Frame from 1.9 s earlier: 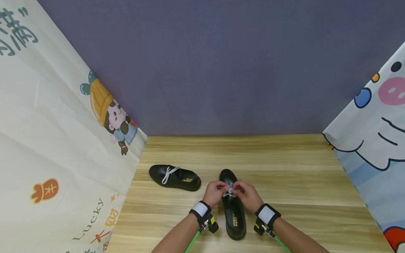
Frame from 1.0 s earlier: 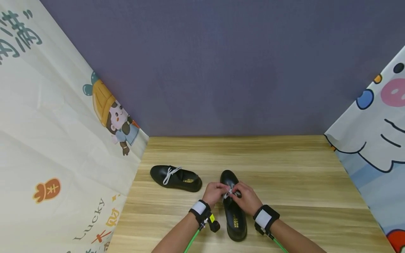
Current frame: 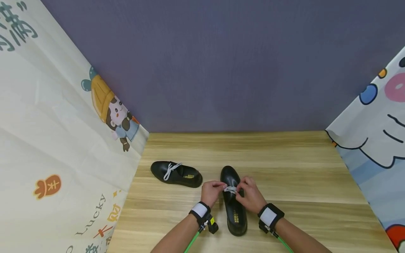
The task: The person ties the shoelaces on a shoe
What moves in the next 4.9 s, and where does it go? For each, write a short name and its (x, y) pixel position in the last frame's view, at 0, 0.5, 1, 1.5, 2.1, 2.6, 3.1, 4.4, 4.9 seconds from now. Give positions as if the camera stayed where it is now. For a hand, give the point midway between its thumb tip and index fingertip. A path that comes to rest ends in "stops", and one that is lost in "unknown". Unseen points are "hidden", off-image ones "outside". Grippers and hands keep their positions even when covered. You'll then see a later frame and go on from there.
right hand: (239, 195) (241, 197) (244, 199) (244, 199) (243, 196) (234, 196) (240, 198) (236, 191) (236, 186)

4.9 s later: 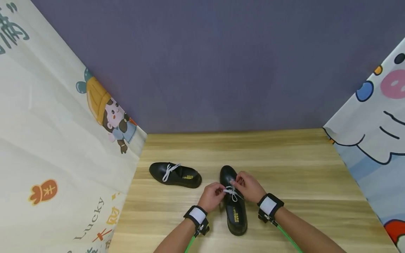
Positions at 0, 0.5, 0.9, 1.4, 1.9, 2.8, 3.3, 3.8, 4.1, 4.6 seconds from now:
left hand: (228, 193) (228, 193) (228, 192) (227, 194) (218, 194) (219, 194) (227, 193) (225, 192) stops
right hand: (235, 185) (236, 205) (237, 203) (240, 200) (246, 199) (248, 199) (239, 204) (239, 200) stops

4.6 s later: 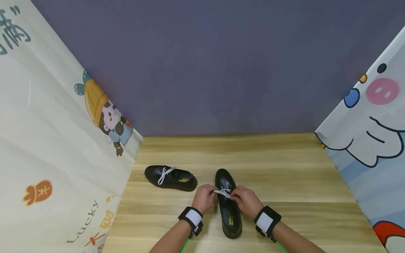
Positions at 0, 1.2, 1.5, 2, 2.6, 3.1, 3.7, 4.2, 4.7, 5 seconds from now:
right hand: (233, 200) (238, 200) (240, 199) (233, 188) (228, 189) (228, 185) (231, 203) (237, 199) (240, 199) (241, 200)

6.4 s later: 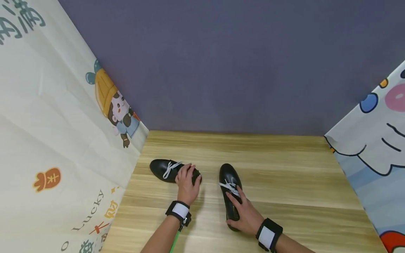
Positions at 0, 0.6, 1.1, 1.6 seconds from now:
black leather shoe: (232, 197) (227, 180) (219, 169) (210, 161)
white shoelace: (229, 187) (225, 172) (215, 160) (205, 153)
left hand: (199, 172) (197, 171) (195, 175) (185, 175)
right hand: (228, 208) (226, 192) (221, 179) (213, 169)

